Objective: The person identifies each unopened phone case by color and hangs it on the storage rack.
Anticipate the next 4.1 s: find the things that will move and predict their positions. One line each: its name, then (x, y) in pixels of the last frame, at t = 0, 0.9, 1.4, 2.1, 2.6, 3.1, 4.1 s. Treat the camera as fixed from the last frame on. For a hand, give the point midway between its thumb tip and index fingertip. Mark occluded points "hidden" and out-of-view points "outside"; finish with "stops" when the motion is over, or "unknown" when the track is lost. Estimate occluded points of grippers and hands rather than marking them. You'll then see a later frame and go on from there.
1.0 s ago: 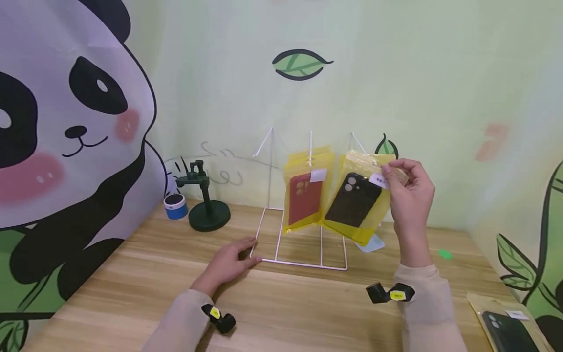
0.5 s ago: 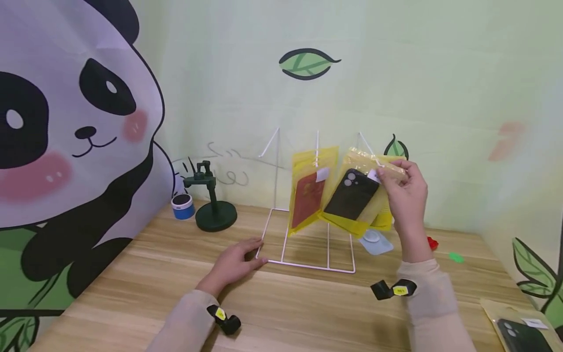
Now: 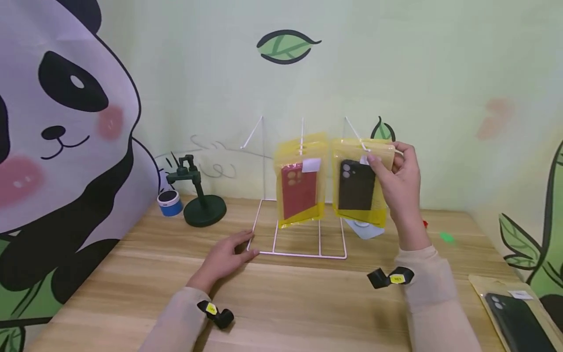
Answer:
black phone case in yellow pouch: (515, 319) (515, 319) (496, 319) (465, 318) (434, 283) (370, 211) (372, 204)
right hand: (367, 152) (445, 248) (438, 276) (437, 284) (409, 245) (366, 189) (365, 178)

